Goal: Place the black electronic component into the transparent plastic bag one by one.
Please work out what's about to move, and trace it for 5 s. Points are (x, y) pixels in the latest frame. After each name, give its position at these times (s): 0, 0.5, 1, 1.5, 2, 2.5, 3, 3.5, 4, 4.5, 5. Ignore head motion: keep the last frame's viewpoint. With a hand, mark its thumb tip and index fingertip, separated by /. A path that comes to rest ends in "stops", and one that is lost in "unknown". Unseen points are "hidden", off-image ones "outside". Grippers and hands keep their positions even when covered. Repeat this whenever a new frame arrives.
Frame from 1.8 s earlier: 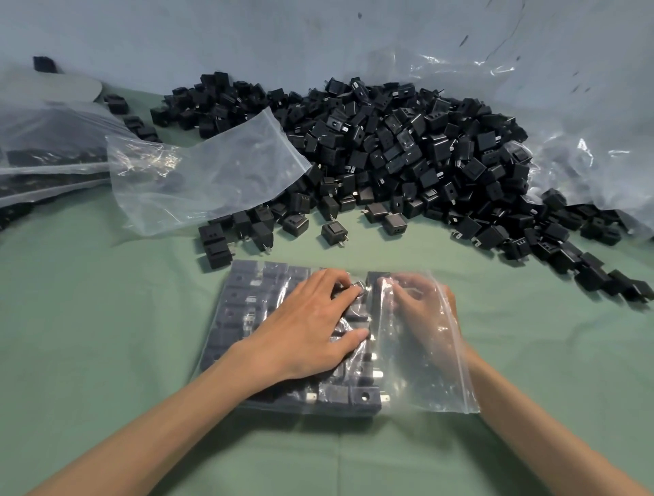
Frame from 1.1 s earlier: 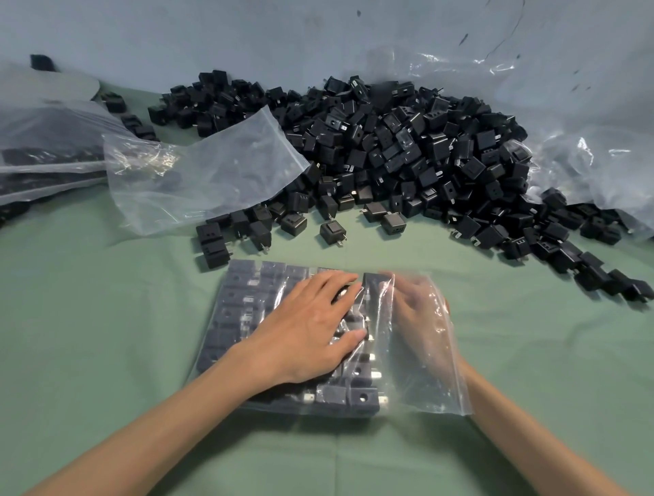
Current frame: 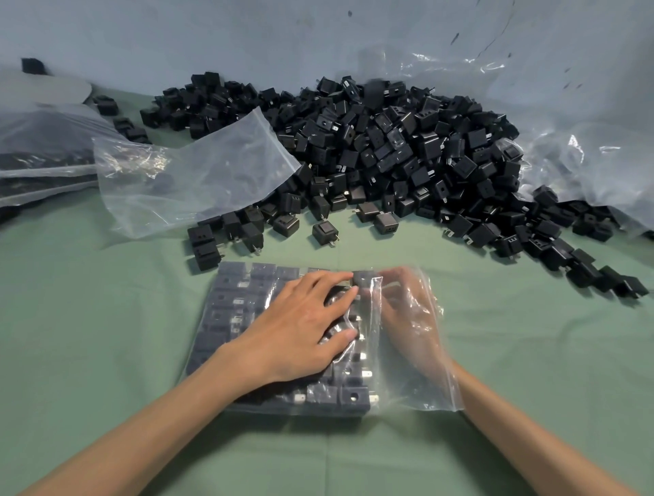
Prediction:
black USB wall charger: (366, 281) (364, 281) (357, 279) (356, 280) (348, 279) stops
black USB wall charger: (325, 233) (325, 233) (325, 233) (325, 233) (325, 233) (325, 233) (411, 225) (427, 350) (396, 334) (390, 378) (390, 397)
left hand: (356, 327)/(357, 282) (356, 326)/(370, 290) (354, 322)/(361, 291) (362, 325)/(357, 267) (352, 310)/(340, 251) (353, 312)/(351, 257) (359, 332)/(350, 258) (359, 353)/(347, 277) stops
right hand: (370, 288)/(372, 276) (366, 289)/(368, 281) (366, 285)/(372, 276) (369, 299)/(368, 275) (371, 296)/(363, 276) (421, 211)/(409, 219) (391, 239)/(406, 222) (415, 384)/(409, 344) (389, 351)/(373, 329) (393, 386)/(371, 361) (400, 406)/(392, 388)

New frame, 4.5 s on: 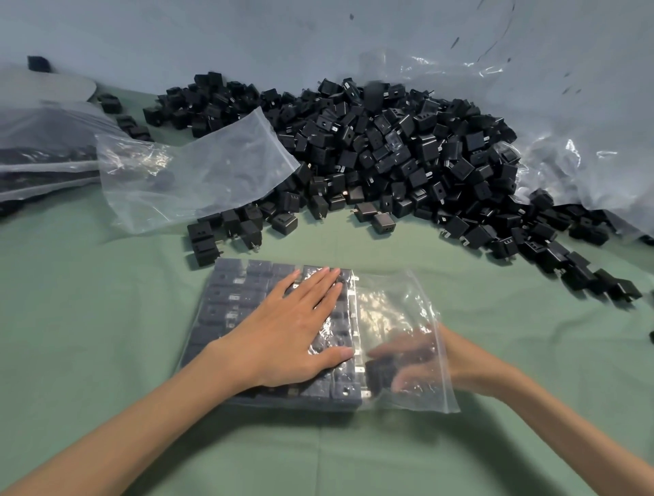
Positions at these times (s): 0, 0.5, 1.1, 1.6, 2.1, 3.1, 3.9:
black USB wall charger: (382, 374) (382, 393) (384, 397) stops
black USB wall charger: (383, 222) (383, 222) (383, 222) (383, 222) (383, 222) (437, 256) (399, 344)
left hand: (354, 347)/(342, 273) (353, 347)/(341, 273) (381, 377)/(356, 285) (382, 376)/(350, 281) stops
right hand: (386, 382)/(365, 357) (392, 402)/(384, 383) (448, 355)/(403, 375) (392, 398)/(376, 387) (402, 384)/(396, 388) (422, 244)/(420, 253) (376, 359)/(371, 307)

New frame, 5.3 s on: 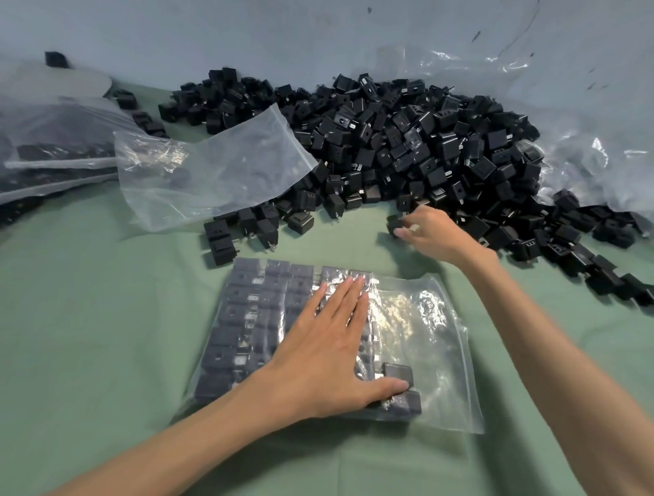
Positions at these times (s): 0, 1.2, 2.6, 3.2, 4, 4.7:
black USB wall charger: (398, 224) (402, 349) (395, 353) stops
black USB wall charger: (300, 222) (300, 222) (300, 222) (300, 222) (418, 238) (392, 325)
right hand: (394, 230)/(399, 226) (397, 342)/(388, 333) (406, 384)/(416, 376) (468, 303)/(454, 304) (400, 222)/(396, 226) (395, 332)/(383, 305)

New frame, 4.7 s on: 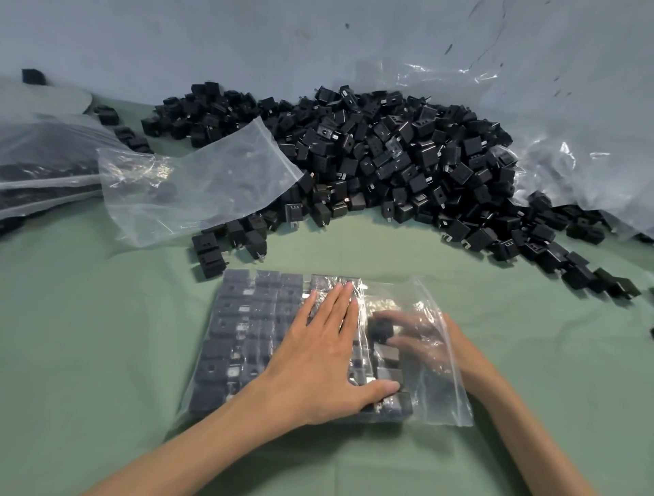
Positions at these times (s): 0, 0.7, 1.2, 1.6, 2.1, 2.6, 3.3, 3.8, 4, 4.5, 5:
black USB wall charger: (321, 215) (321, 215) (321, 215) (321, 215) (320, 211) (461, 279) (379, 313) stops
left hand: (396, 384)/(360, 289) (396, 383)/(359, 290) (397, 384)/(361, 290) (398, 384)/(360, 290) (397, 382)/(357, 286) (398, 384)/(361, 289) (396, 381)/(360, 290) (396, 382)/(365, 290) (396, 380)/(376, 296) (397, 379)/(366, 291) (396, 378)/(378, 296)
right hand: (385, 336)/(372, 309) (394, 349)/(380, 325) (384, 335)/(379, 319) (415, 356)/(399, 340) (308, 220)/(318, 210) (448, 261)/(437, 266) (394, 324)/(386, 306) (392, 332)/(384, 304) (394, 332)/(388, 305) (386, 320)/(380, 304) (396, 334)/(383, 302)

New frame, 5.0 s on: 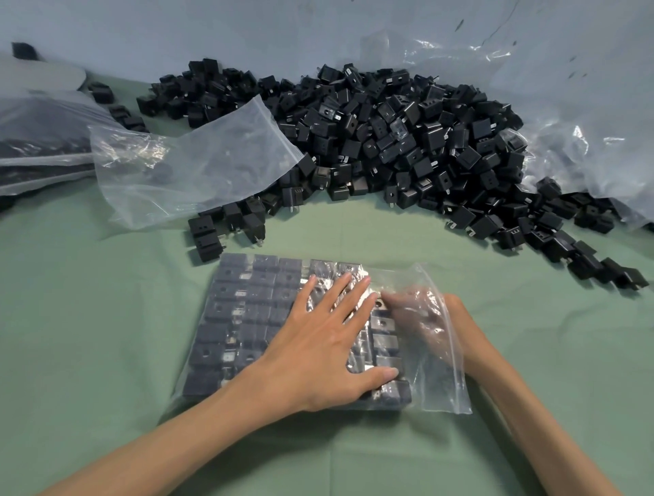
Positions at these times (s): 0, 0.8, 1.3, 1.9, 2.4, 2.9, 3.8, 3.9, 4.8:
black USB wall charger: hidden (338, 174) (453, 252) (433, 297) (485, 300) (410, 290) (380, 290) stops
left hand: (395, 366)/(378, 282) (393, 363)/(386, 293) (395, 365)/(390, 293) (393, 366)/(389, 294) (392, 367)/(389, 295) (393, 366)/(389, 294) (386, 334)/(375, 287) (381, 325)/(372, 285) (364, 303)/(371, 276)
right hand: (395, 321)/(383, 289) (348, 184)/(329, 164) (428, 260)/(437, 255) (405, 319)/(401, 288) (464, 300)/(471, 286) (409, 307)/(397, 278) (387, 291)/(383, 290) (388, 289)/(383, 284) (373, 186)/(357, 181)

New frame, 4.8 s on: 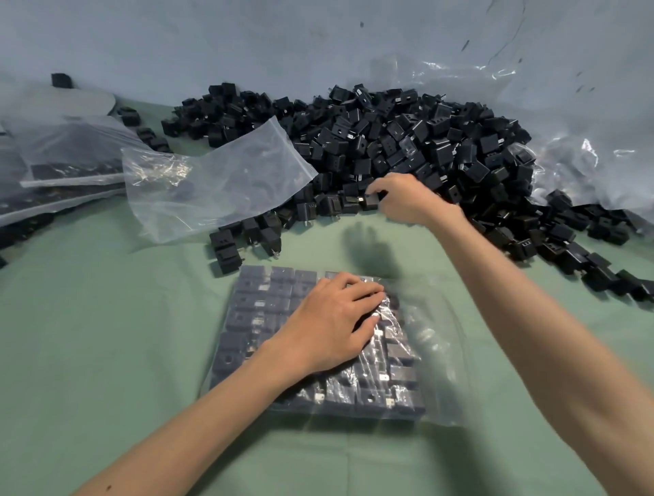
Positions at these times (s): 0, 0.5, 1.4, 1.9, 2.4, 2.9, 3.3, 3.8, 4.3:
black USB wall charger: (372, 200) (376, 209) (426, 299) (421, 291) (411, 289) (409, 283) (403, 283) stops
left hand: (378, 314)/(384, 288) (377, 313)/(385, 288) (377, 313)/(385, 288) (377, 314)/(385, 288) (375, 315)/(386, 286) (363, 309)/(384, 287) (358, 308)/(386, 289) (376, 312)/(379, 273) (396, 271)/(401, 278)
right hand: (385, 201)/(369, 196) (374, 219)/(383, 205) (420, 307)/(417, 287) (408, 303)/(405, 283) (409, 294)/(409, 280) (411, 283)/(409, 281) (402, 289)/(410, 279) (399, 288)/(400, 279) (412, 291)/(398, 278)

